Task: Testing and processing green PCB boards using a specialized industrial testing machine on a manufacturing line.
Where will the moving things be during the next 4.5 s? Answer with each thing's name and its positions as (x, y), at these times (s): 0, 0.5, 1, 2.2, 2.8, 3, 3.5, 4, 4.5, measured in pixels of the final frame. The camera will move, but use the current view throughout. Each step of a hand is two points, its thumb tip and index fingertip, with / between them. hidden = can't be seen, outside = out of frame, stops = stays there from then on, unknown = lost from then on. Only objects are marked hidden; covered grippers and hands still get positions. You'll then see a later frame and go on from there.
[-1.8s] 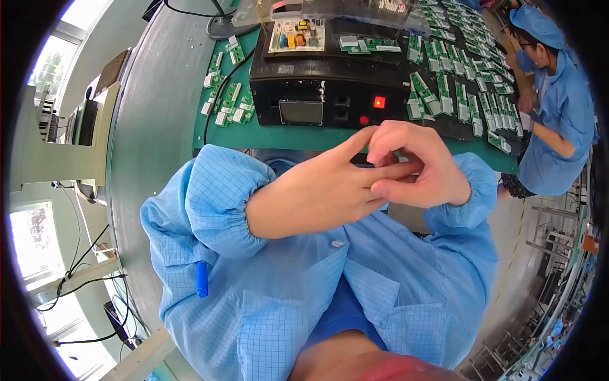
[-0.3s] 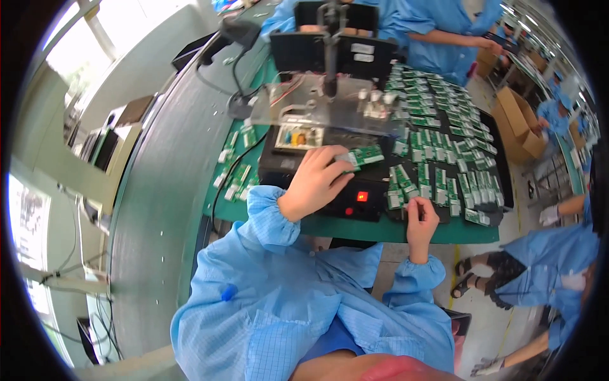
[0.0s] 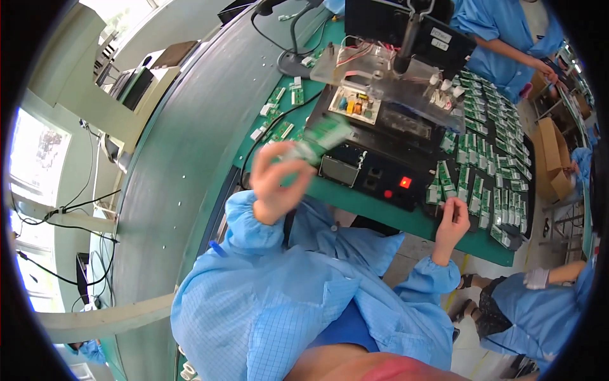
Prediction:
green circuit board: (319, 140) (292, 112) (302, 112) (302, 112) (302, 112) (302, 112) (302, 112) hidden hidden
green circuit board: (435, 186) (435, 181) (439, 184) (395, 117) (398, 120) (403, 123) (404, 122) (405, 122) (406, 126)
left hand: (309, 167)/(303, 163) (297, 111)/(292, 107) (291, 115)/(291, 122) (375, 175)/(383, 157) (365, 164)/(376, 150) (350, 107)/(358, 92) outside outside outside
right hand: (450, 199)/(448, 200) (431, 202)/(437, 191) (436, 202)/(438, 187) (391, 126)/(398, 110) (385, 135)/(396, 114) (386, 144)/(404, 123) (388, 142)/(403, 122) (387, 144)/(397, 123) (403, 191)/(402, 182)

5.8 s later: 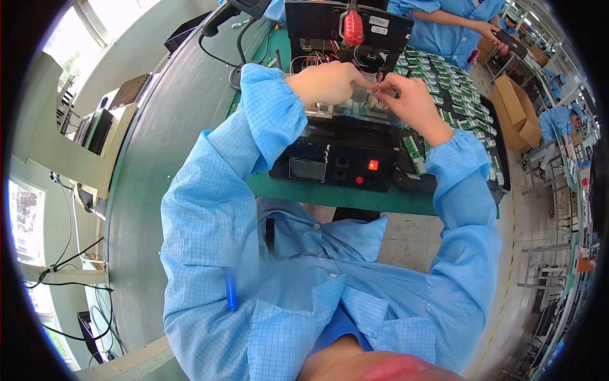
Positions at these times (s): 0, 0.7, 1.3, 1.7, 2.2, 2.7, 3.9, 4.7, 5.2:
small thin metal tool: (381, 89) (392, 87) stops

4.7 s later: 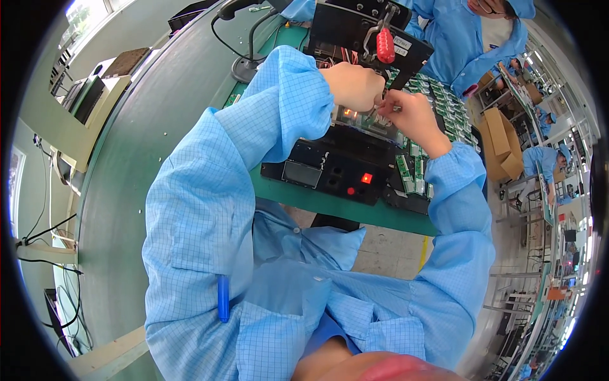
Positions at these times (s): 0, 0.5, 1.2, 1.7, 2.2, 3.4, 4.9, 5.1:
left hand: (356, 100)/(373, 103) (357, 99)/(373, 102) (386, 146)/(380, 128) (385, 148)/(386, 114) (385, 147)/(387, 112) (389, 146)/(388, 124) (383, 145)/(387, 122) (382, 145)/(387, 120)
right hand: (380, 111)/(388, 107) (381, 109)/(389, 107) (378, 106)/(379, 96) (377, 108)/(379, 103) stops

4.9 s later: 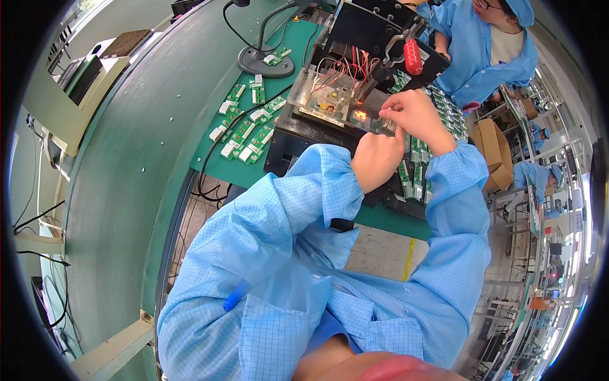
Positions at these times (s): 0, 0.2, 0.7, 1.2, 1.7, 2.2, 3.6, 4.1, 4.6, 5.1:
green circuit board: hidden hidden hidden hidden hidden hidden hidden (367, 131) (371, 126) (366, 166)
clamp lever with red handle: (413, 56) (413, 56) (413, 56) (413, 56) (413, 56) (413, 56) (413, 56) (440, 21) outside outside
clear acrylic press plate: (353, 107) (353, 107) (353, 107) (353, 107) (353, 107) (353, 107) (353, 107) (356, 105) (364, 89) (364, 89)
left hand: (387, 150)/(393, 128) (387, 150)/(393, 126) (387, 152)/(394, 122) (387, 151)/(394, 125) (386, 153)/(394, 123) (387, 157)/(392, 126) (390, 161)/(392, 134) (366, 181)/(372, 169) (363, 133)/(359, 111) (347, 165)/(352, 158)
right hand: (383, 115)/(386, 110) (383, 115)/(386, 110) (383, 115)/(386, 109) (383, 115)/(386, 109) (383, 115)/(386, 109) (383, 115)/(386, 109) (387, 108)/(391, 100) (420, 13)/(424, 12) (429, 12)/(425, 22) (420, 170)/(414, 172)

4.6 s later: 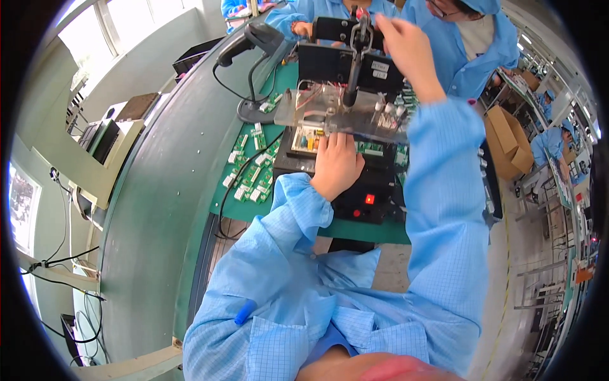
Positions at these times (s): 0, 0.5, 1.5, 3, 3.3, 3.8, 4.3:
green circuit board: (365, 148) (363, 186) (272, 74) (284, 61) (289, 65) (213, 124) (170, 158)
left hand: (359, 156)/(350, 136) (345, 188)/(347, 181) (278, 72)/(277, 72) (270, 64)/(274, 65) (278, 66)/(280, 66) (212, 128)/(211, 124) (151, 159)/(142, 149)
right hand: (379, 23)/(382, 34) (417, 178)/(413, 181) (393, 214)/(392, 222) stops

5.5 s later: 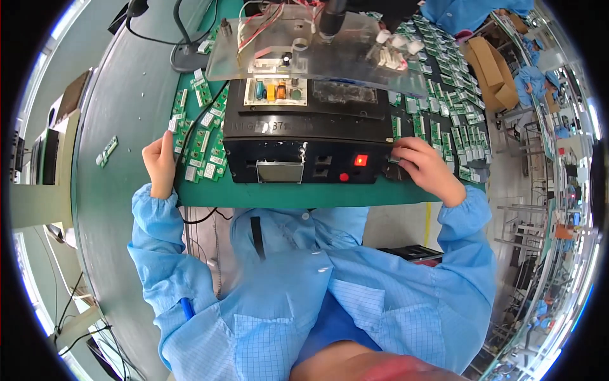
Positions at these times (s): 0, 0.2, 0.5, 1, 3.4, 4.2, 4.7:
green circuit board: (396, 133) (401, 132) (381, 123) (329, 87) hidden hidden hidden
left hand: (165, 130)/(169, 153) (172, 131)/(173, 151) (178, 130)/(177, 149) (165, 119)/(173, 143) (337, 182)/(328, 165) (331, 78)/(363, 57) (336, 86)/(364, 60)
right hand: (404, 162)/(394, 150) (407, 154)/(401, 142) (386, 139)/(380, 124) (332, 89)/(329, 76) outside (377, 71)/(380, 66) (378, 70)/(387, 69)

